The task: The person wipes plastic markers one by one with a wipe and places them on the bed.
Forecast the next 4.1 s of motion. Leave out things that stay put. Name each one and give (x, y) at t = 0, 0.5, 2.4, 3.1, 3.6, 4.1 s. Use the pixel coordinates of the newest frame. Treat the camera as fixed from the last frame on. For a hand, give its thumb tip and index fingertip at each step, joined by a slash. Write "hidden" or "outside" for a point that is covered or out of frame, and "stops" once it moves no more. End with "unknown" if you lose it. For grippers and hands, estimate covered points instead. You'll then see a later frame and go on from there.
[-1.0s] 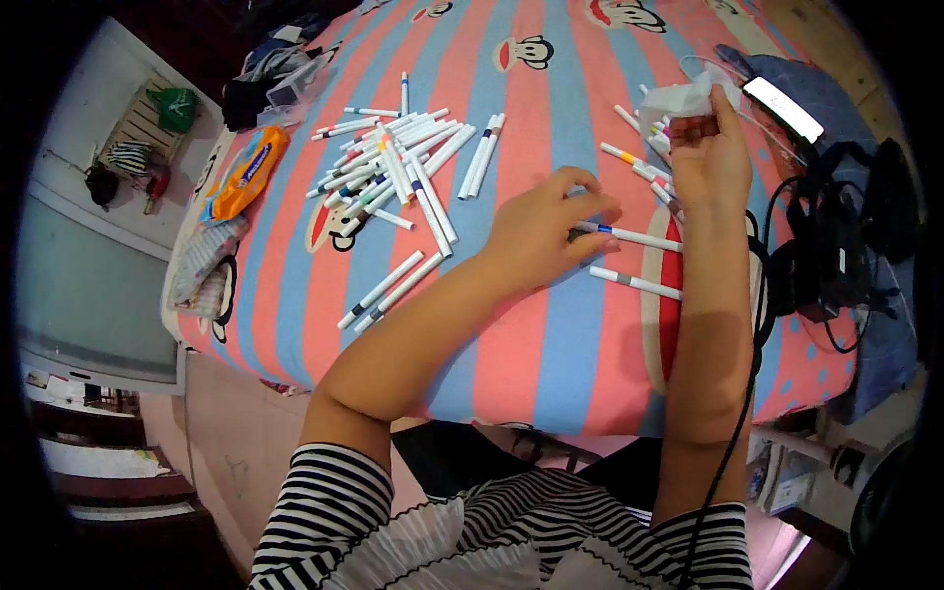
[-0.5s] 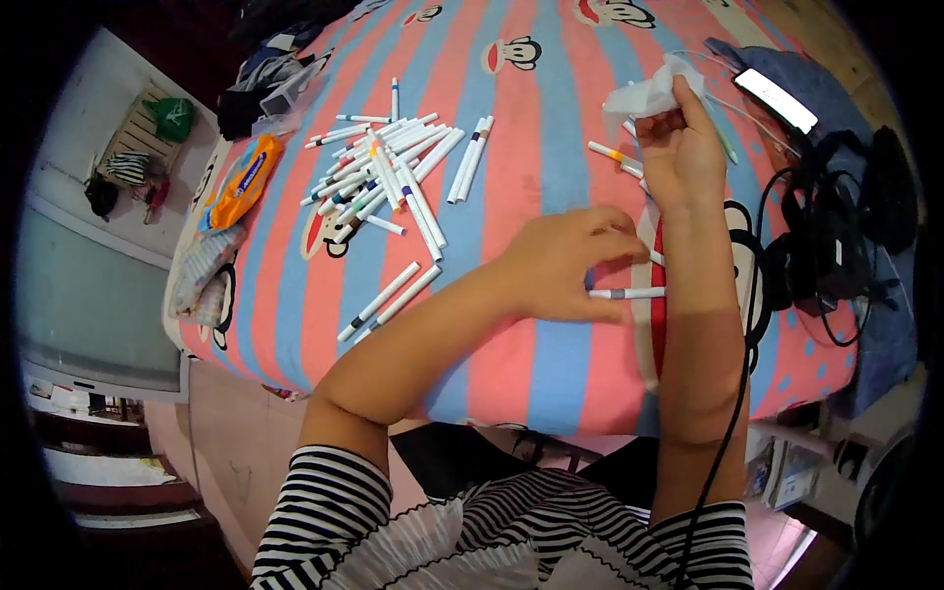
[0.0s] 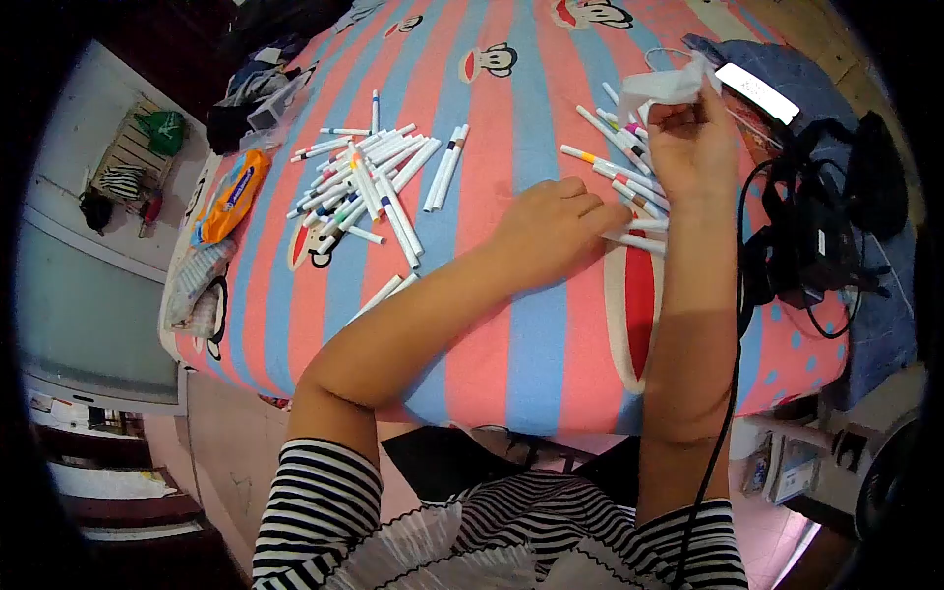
white wipe: (664, 84) (705, 85) hidden (650, 201) (673, 224) (644, 236)
white marker with gray band: (639, 242) hidden hidden (641, 168) stops
left hand: (601, 243)/(620, 222) (614, 144)/(631, 121) unknown
right hand: (706, 82)/(693, 77) (748, 89)/(737, 79) unknown

